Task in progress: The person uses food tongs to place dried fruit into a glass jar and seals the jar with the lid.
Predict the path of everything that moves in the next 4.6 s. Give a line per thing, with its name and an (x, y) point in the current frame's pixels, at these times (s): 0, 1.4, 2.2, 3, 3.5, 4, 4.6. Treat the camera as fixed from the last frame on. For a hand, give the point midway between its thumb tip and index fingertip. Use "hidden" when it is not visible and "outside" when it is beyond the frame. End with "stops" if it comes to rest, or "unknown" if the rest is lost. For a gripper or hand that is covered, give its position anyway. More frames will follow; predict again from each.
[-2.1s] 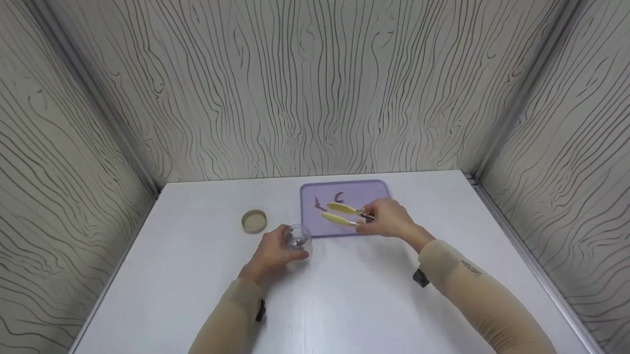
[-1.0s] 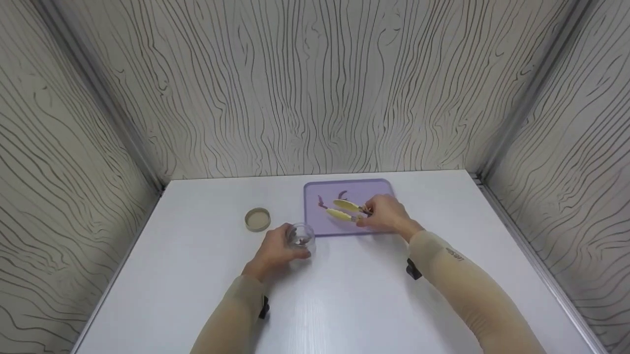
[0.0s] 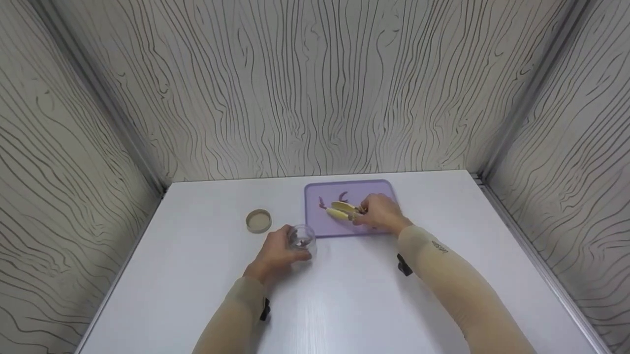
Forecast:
yellow-tipped food tongs: (352, 213) (350, 214) (351, 212) (349, 213) (351, 215) (345, 219) (341, 226)
thin dried fruit strip: (324, 207) (324, 206) (323, 203) (317, 204) (316, 208) (307, 211) (302, 220)
right hand: (365, 226) (360, 228) (362, 228) (359, 230) (360, 232) (355, 236) (353, 242)

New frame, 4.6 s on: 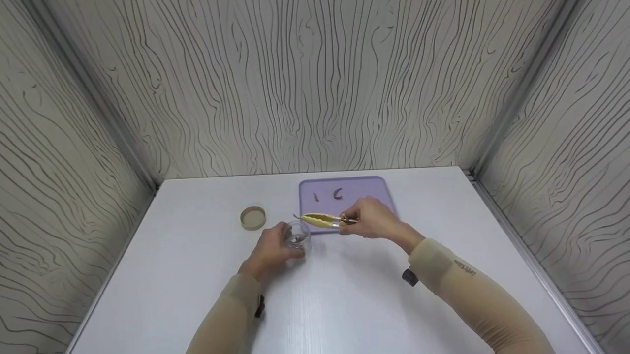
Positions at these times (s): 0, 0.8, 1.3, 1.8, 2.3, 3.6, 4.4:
yellow-tipped food tongs: (336, 222) (333, 231) (333, 233) (334, 229) (337, 224) (343, 210) (345, 205)
thin dried fruit strip: (297, 216) (294, 229) hidden hidden hidden hidden hidden
right hand: (348, 238) (345, 246) (345, 248) (346, 245) (349, 238) (355, 227) (356, 222)

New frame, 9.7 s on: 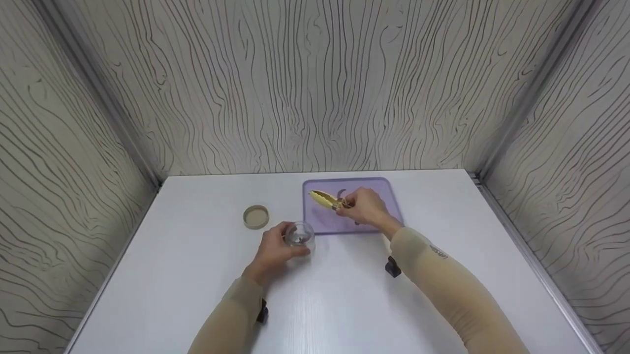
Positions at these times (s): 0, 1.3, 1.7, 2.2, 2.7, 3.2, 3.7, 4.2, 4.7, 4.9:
yellow-tipped food tongs: (337, 204) (335, 222) (335, 228) (334, 232) (334, 231) (339, 228) (341, 227) (344, 224) (350, 221) (354, 219)
right hand: (345, 220) (346, 237) (345, 245) (345, 249) (346, 247) (350, 245) (354, 244) (357, 240) (363, 239) (365, 237)

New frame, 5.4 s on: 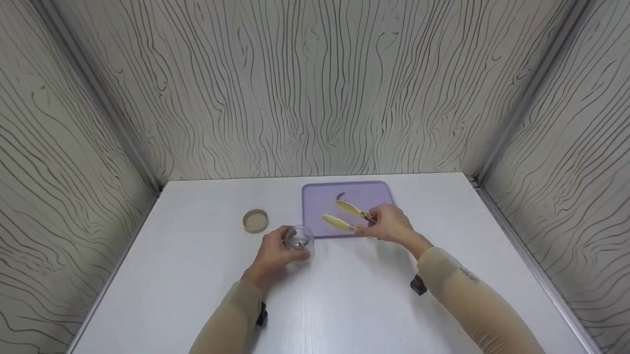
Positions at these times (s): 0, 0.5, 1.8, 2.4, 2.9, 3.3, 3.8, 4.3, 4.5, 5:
right hand: (367, 238) (373, 234) (373, 229) (371, 227) stops

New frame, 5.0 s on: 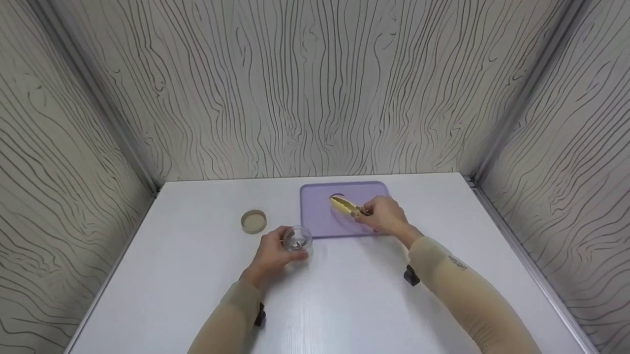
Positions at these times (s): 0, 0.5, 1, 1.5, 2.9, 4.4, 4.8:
yellow-tipped food tongs: (358, 211) (352, 213) (347, 217) (343, 223) (333, 241) (337, 237) (344, 230)
curved dried fruit strip: (337, 196) (327, 196) (321, 201) (315, 206) (298, 231) hidden hidden
right hand: (366, 225) (360, 227) (356, 233) (353, 237) (344, 257) (347, 253) (353, 247)

